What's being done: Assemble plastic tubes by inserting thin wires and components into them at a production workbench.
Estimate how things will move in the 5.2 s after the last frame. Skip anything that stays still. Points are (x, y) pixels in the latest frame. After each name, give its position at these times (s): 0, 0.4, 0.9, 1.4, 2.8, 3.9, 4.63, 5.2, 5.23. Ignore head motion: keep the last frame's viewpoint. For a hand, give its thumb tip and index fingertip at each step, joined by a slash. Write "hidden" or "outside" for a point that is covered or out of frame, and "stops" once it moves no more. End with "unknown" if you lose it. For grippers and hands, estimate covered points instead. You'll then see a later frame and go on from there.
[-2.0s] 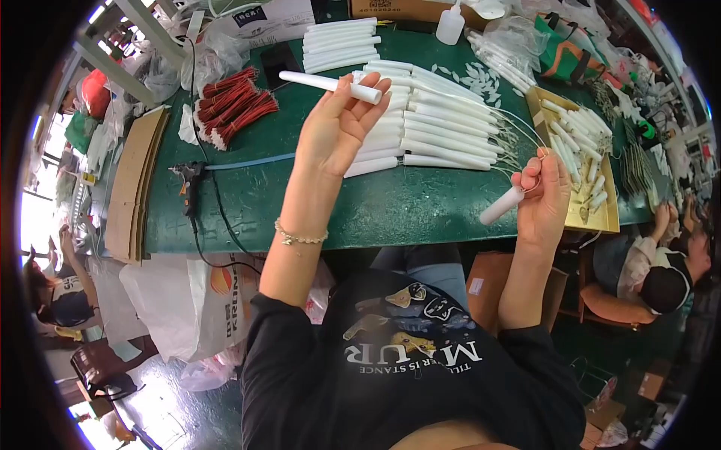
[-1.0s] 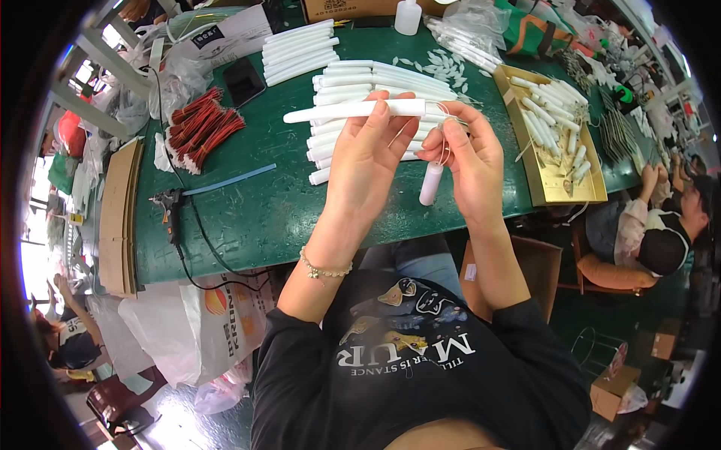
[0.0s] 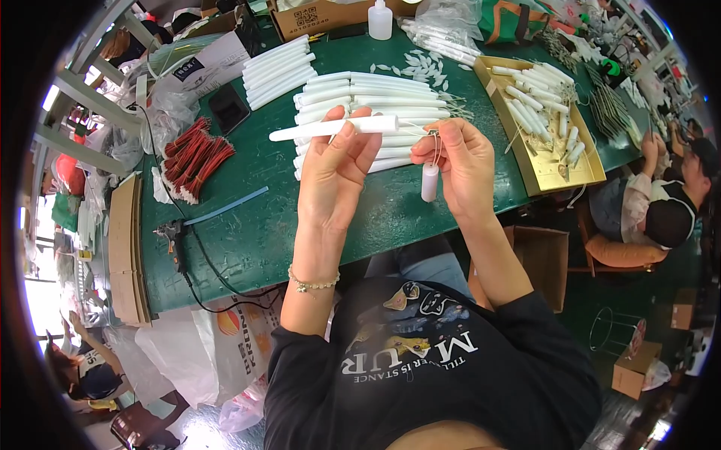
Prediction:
long white tapered tube: (335, 128) (335, 134) (341, 136) (348, 136) (283, 130) (403, 86) hidden hidden hidden
short white tube with wires: (429, 182) (431, 177) (432, 179) (428, 181) (370, 177) hidden hidden hidden hidden
left hand: (342, 123)/(342, 111) (341, 121)/(353, 114) (347, 127)/(346, 117) (352, 124)/(355, 109) (155, 82)/(175, 63) (445, 88)/(446, 82) (445, 210)/(453, 190) (486, 200)/(498, 201) (482, 188)/(496, 191)
right hand: (451, 120)/(427, 128) (455, 116)/(432, 123) (454, 117)/(432, 126) (450, 119)/(428, 127) (370, 148)/(353, 135) (439, 210)/(429, 202) (532, 124)/(538, 122) (547, 122)/(509, 110) (538, 123)/(498, 114)

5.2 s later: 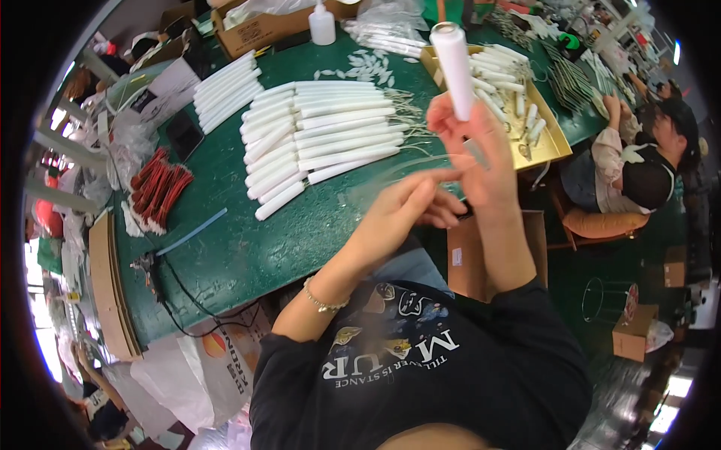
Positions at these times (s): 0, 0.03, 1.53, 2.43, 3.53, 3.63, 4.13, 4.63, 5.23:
long white tapered tube: (233, 109) (233, 109) (233, 109) (233, 109) (244, 106) (243, 106) (264, 153) (299, 185) (297, 203)
short white tube with wires: (453, 70) (440, 74) (362, 186) (429, 211) (406, 154) (408, 149) (412, 122) (409, 138) (430, 168)
left hand: (435, 194)/(451, 193) (428, 183)/(447, 183) (349, 158)/(352, 151) (248, 142)/(271, 135) (240, 109)/(238, 106) (237, 112)/(234, 108) (266, 168)/(263, 155) (301, 205)/(301, 190) (300, 216)/(298, 198)
right hand: (488, 103)/(446, 98) (478, 106)/(435, 104) (383, 192)/(377, 192) (403, 152)/(396, 152) (382, 89)/(372, 101) (386, 83)/(375, 94) (433, 15)/(390, 26) (442, 13)/(387, 23) (382, 124)/(369, 129)

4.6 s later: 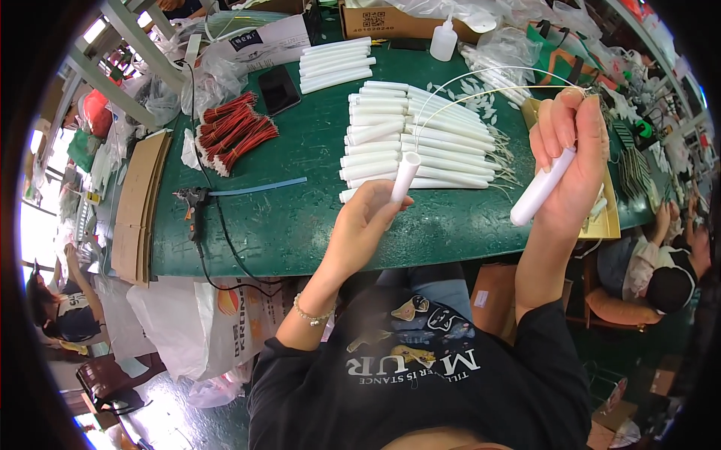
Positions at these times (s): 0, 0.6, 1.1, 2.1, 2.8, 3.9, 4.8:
long white tapered tube: (401, 183) (392, 200) (396, 208) (410, 224) (422, 224) (444, 178) (452, 148)
short white tube with wires: (542, 188) (529, 214) (547, 233) hidden hidden hidden (373, 140)
left hand: (396, 202)/(398, 188) (391, 213)/(393, 195) (395, 217)/(394, 206) (422, 226)/(420, 217) (434, 233)/(428, 217) (453, 205)/(452, 188) (528, 127)/(527, 128)
right hand: (597, 104)/(562, 92) (504, 161)/(491, 161) (525, 202)/(514, 207) unknown

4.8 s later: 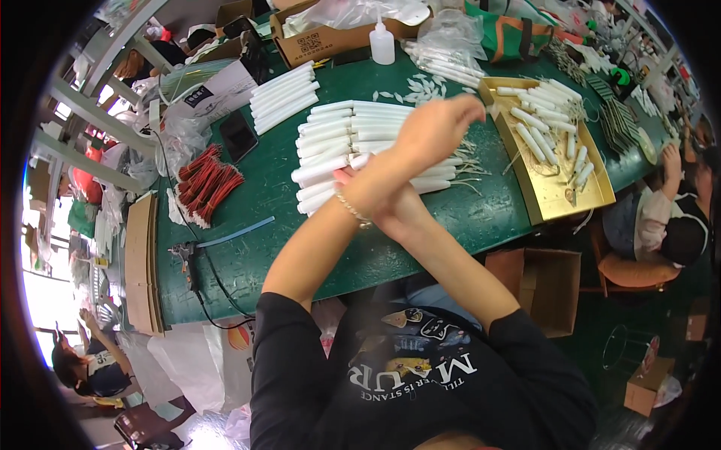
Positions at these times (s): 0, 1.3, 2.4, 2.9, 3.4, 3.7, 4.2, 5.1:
short white tube with wires: (571, 146) (571, 146) (564, 174) (505, 207) (441, 239) hidden hidden hidden
left hand: (474, 114)/(476, 115) (347, 174)/(357, 151) (414, 195)/(423, 166) (455, 214)/(467, 221) (417, 180)/(437, 182) (440, 193)/(458, 181) (439, 209)/(441, 201) (292, 166)/(311, 155)
right hand: (372, 157)/(351, 158) (593, 161)/(595, 166) (579, 150)/(576, 133) (485, 196)/(474, 181) (462, 225)/(470, 206) (461, 217)/(445, 191) (460, 223)/(450, 214) (449, 238)/(446, 227)

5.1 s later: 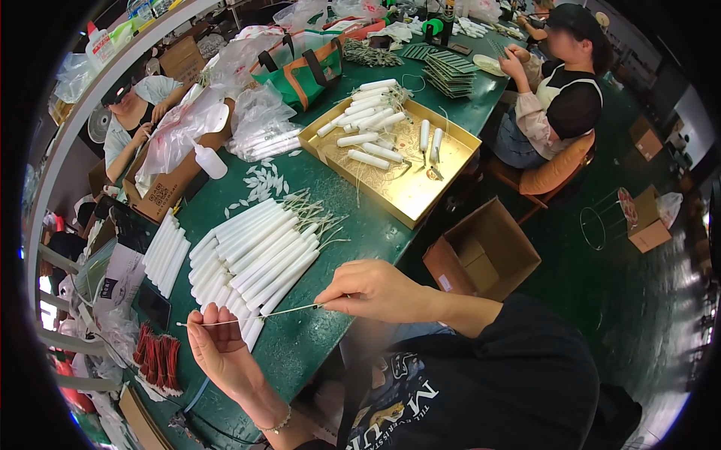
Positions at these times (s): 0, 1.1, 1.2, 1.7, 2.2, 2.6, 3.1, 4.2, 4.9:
long white tapered tube: (177, 269) (177, 269) (177, 269) (183, 265) (244, 312) (284, 321) (286, 325) (329, 321) (335, 322)
short white tube with wires: hidden (371, 308) (372, 310) (389, 298) (411, 281) (419, 299) (426, 291) hidden hidden
left hand: (187, 329)/(195, 312) (185, 300)/(190, 293) (171, 288)/(171, 281) (180, 278)/(172, 272) (245, 331)/(236, 317) (288, 338)/(278, 328) (286, 344)/(277, 331) (325, 332)/(320, 323) (330, 333)/(325, 323)
right hand: (332, 306)/(323, 300) (349, 279)/(339, 275) (348, 280)/(340, 276) (369, 263)/(360, 260) (412, 241)/(403, 234) (426, 271)/(419, 265) (421, 267)/(414, 262) (380, 280)/(367, 273) (376, 290)/(364, 285)

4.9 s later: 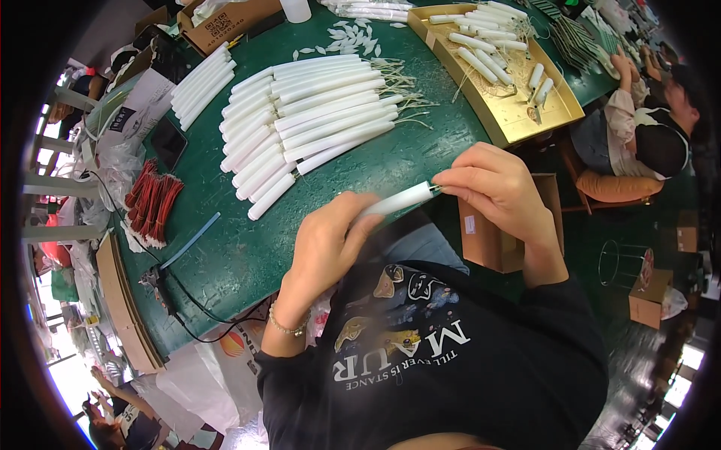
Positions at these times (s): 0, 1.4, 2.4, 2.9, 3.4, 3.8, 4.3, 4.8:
long white tapered tube: (385, 206) (313, 180) (355, 154) (368, 150) stops
short white tube with wires: hidden (291, 209) (294, 194) stops
short white tube with wires: (543, 91) (543, 91) (543, 91) (542, 96) (571, 51) (574, 47) (644, 60) (459, 206)
left hand: (376, 217)/(374, 204) (437, 120)/(436, 115) (292, 222)/(298, 208) (294, 224)/(305, 210) (295, 225)/(301, 214) unknown
right hand: (452, 189)/(445, 177) (332, 216)/(318, 201) (395, 148)/(398, 139) (542, 78)/(549, 87) (567, 57)/(565, 56) (581, 48)/(581, 49) (631, 53)/(630, 43) (447, 229)/(452, 185)

